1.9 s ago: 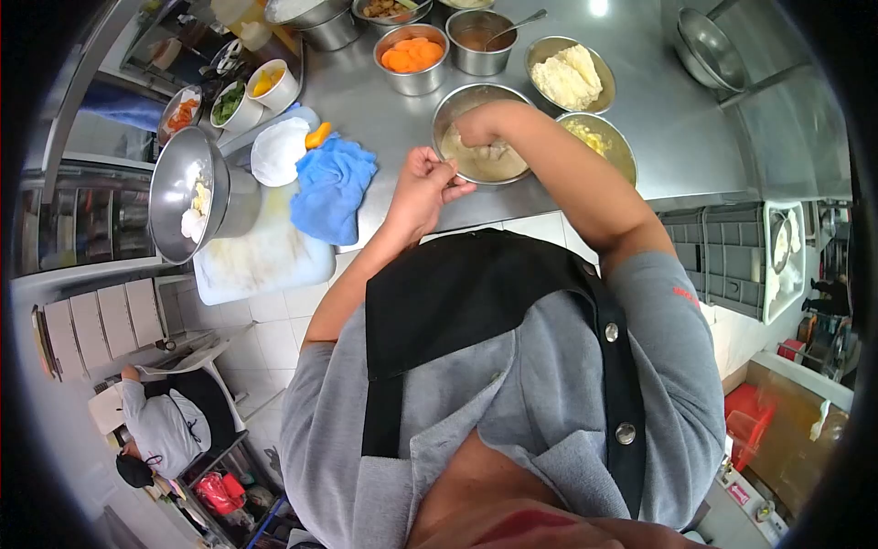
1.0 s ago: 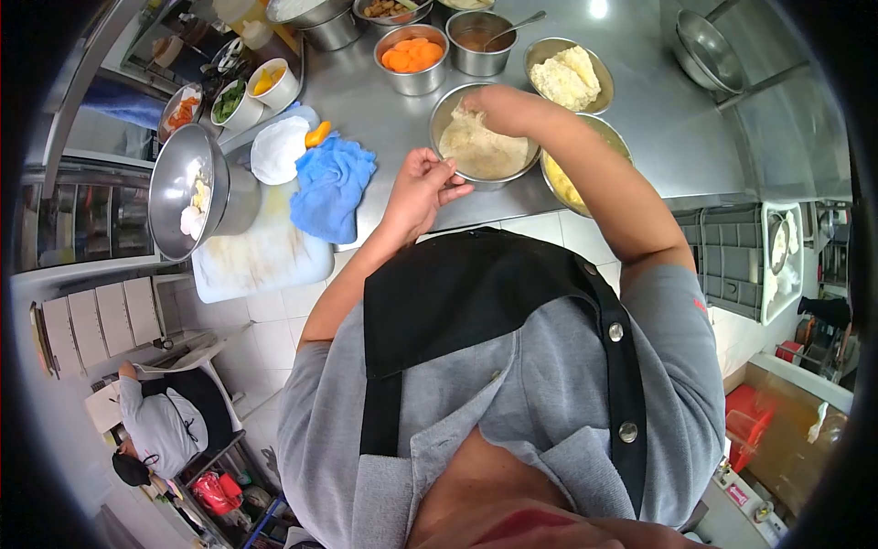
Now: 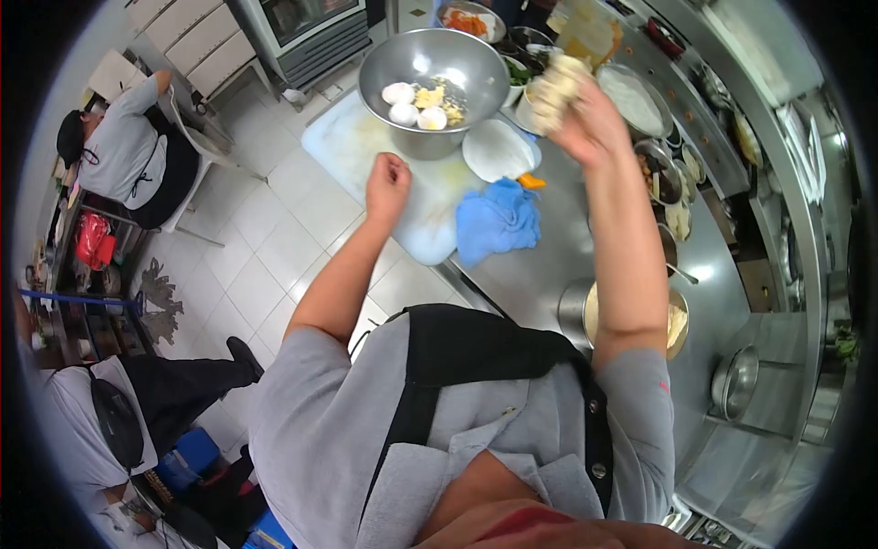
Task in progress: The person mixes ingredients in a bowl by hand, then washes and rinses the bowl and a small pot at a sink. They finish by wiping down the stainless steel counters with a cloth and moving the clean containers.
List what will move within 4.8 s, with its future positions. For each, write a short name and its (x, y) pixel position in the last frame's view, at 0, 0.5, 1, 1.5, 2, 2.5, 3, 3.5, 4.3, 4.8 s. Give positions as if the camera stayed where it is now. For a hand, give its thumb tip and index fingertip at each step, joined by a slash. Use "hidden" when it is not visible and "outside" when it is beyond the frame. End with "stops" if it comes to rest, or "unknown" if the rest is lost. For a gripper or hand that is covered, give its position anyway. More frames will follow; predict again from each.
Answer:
clump of wet breadcrumbs: (554, 93) (432, 70) (435, 79) (455, 100) stops
right hand: (565, 65)/(561, 78) (431, 70)/(430, 62) (429, 66)/(433, 75) (443, 71)/(441, 65) (441, 87)/(443, 82) (433, 81)/(429, 78) (610, 78)/(602, 79) (598, 323)/(603, 310) (595, 316)/(595, 294) (605, 311)/(603, 299)

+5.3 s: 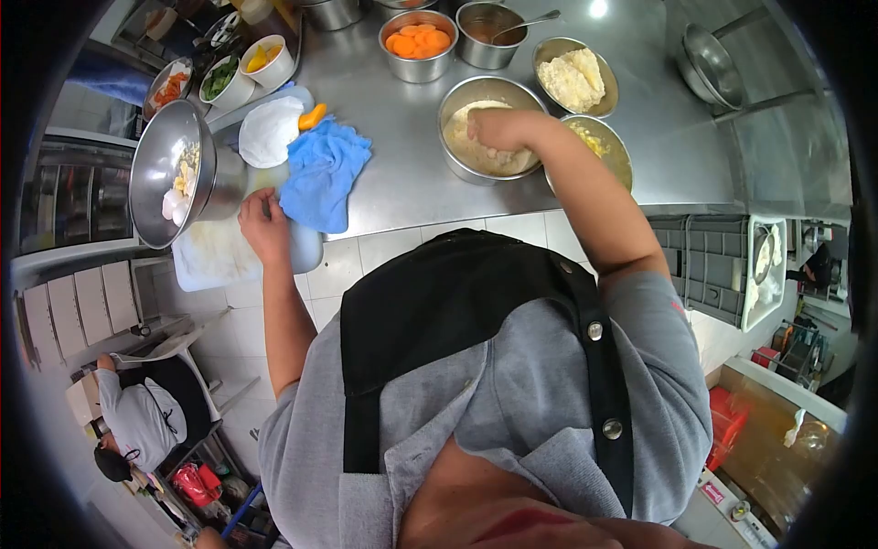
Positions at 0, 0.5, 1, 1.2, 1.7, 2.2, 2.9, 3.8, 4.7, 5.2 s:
breaded meat fillet: (481, 135) (488, 138) (476, 125) (476, 129) (482, 134) (490, 138) (492, 134) (570, 80) stops
left hand: (272, 197)/(270, 191) (271, 195)/(270, 191) (271, 197)/(269, 193) (271, 197)/(268, 192) (271, 196)/(269, 192) (272, 195)/(270, 191) (274, 199)/(272, 189) (270, 199)/(268, 191) (270, 198)/(268, 191) (255, 205)/(249, 197)
right hand: (480, 137)/(476, 137) (489, 137)/(483, 135) (480, 129)/(466, 120) (471, 131)/(468, 125) (492, 153)/(482, 124) (486, 159)/(484, 129) (495, 129)/(484, 111) (574, 72)/(572, 53) (573, 59)/(567, 53) (597, 151)/(593, 147)

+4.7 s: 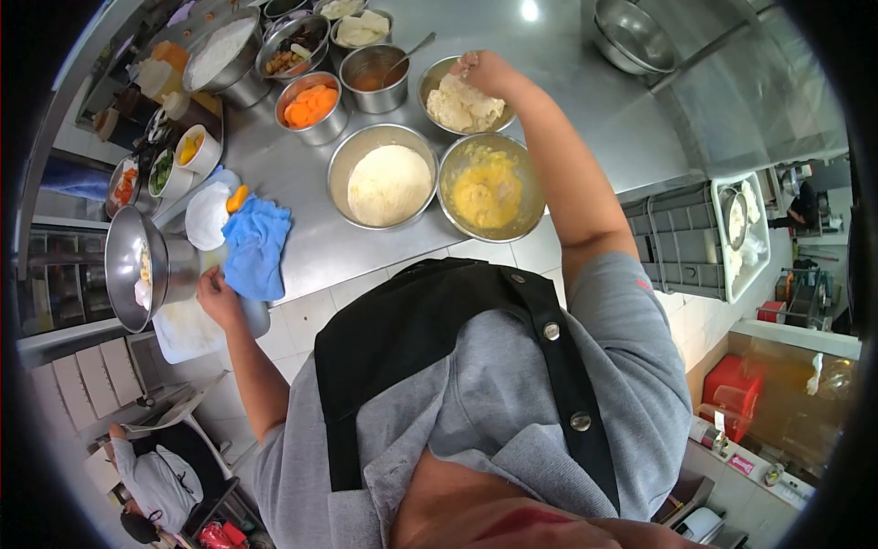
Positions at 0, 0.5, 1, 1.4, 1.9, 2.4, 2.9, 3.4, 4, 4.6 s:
breaded meat fillet: (487, 196) (487, 196) (479, 198) (482, 194) (487, 193) (507, 168) (500, 183) (493, 191) (368, 196) (376, 189)
left hand: (218, 277)/(215, 270) (206, 285)/(200, 279) (451, 255)/(455, 249) (463, 216)/(456, 220) (466, 217)/(455, 220) (467, 216)/(461, 220) (374, 256)/(376, 251) (335, 206)/(330, 198) (339, 206)/(332, 199) (344, 208)/(332, 207)
right hand: (458, 77)/(453, 73) (494, 169)/(491, 164) (483, 207)/(481, 185) (509, 203)/(494, 183) (515, 217)/(489, 198) (520, 179)/(508, 150) (512, 190)/(510, 171) (498, 202)/(499, 177) (401, 195)/(383, 182) (403, 181)/(385, 169)

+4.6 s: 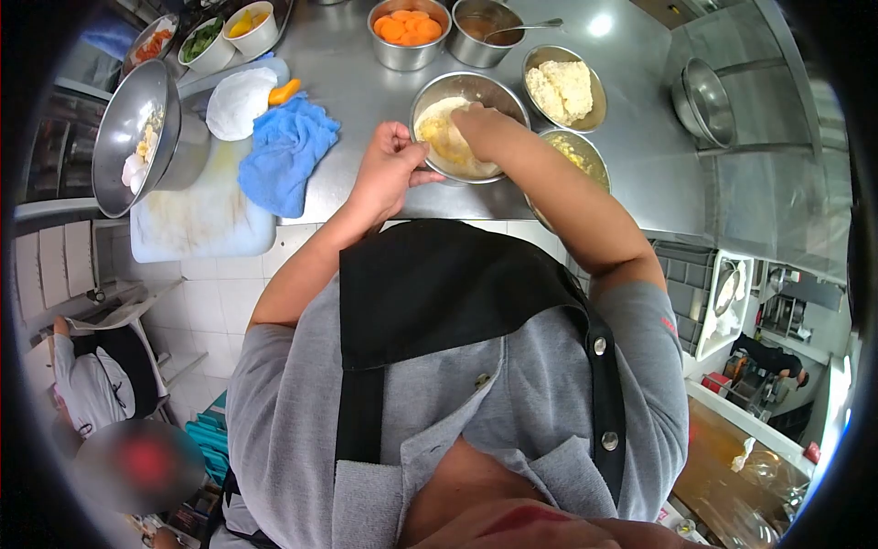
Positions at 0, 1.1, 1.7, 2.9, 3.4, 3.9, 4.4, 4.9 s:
left hand: (428, 145)/(414, 138) (434, 160)/(420, 159) stops
right hand: (479, 141)/(464, 122) (452, 144)/(448, 120) (445, 154)/(446, 128) (453, 138)/(445, 131) (451, 148)/(446, 121) (459, 130)/(453, 107) (453, 152)/(446, 142) (452, 147)/(446, 126)

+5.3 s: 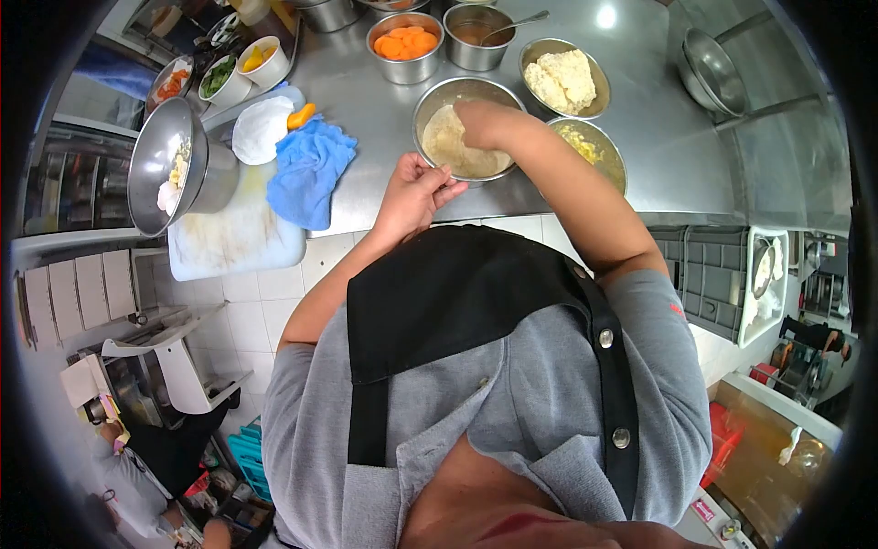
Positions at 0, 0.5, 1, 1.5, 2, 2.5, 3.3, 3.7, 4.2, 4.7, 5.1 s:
right hand: (472, 141)/(459, 117) (461, 146)/(447, 136) (469, 154)/(460, 130) (456, 157)/(441, 144) (462, 153)/(454, 141) (472, 136)/(464, 115) (468, 138)/(457, 121) (457, 133)/(453, 124) (476, 141)/(467, 130) (464, 145)/(457, 139) (474, 132)/(472, 124)

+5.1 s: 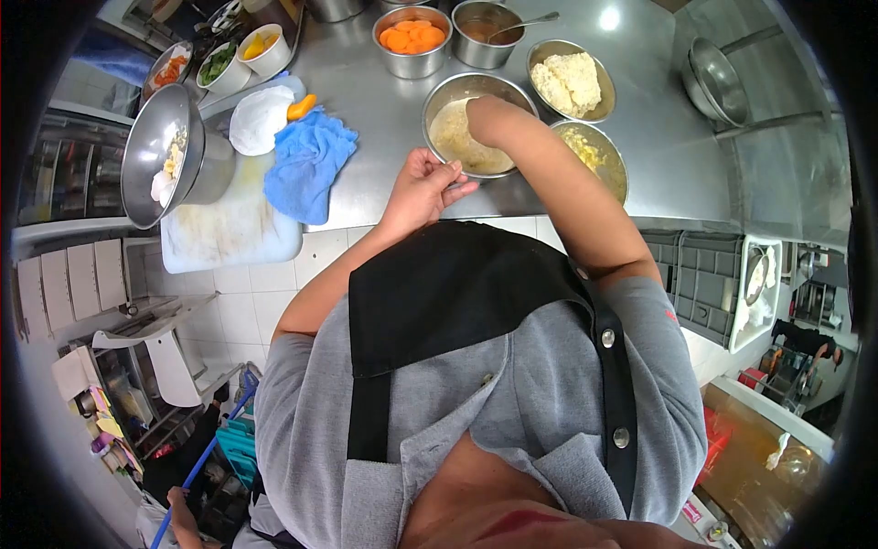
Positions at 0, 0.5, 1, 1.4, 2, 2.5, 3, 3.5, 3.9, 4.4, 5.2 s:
breaded meat fillet: (469, 135) (469, 138) (471, 131) (467, 132) (470, 139) (472, 141) (479, 132) (567, 83) (565, 82) (580, 86) (580, 86)
left hand: (456, 162)/(445, 164) (456, 164)/(445, 164) (455, 164)/(444, 164) (456, 164)/(444, 163) (457, 166)/(448, 166) (456, 166)/(447, 166) (458, 160)/(452, 163) (368, 144)/(366, 149) (375, 145)/(368, 144) (377, 145)/(370, 147) (557, 199)/(547, 207)
right hand: (479, 131)/(476, 122) (473, 161)/(471, 128) (485, 125)/(474, 100) (473, 133)/(460, 120) (482, 142)/(469, 131) (476, 156)/(476, 130) (486, 137)/(483, 106) (564, 73)/(570, 53) (571, 70)/(577, 53) (600, 99)/(590, 70) (589, 188)/(583, 171)

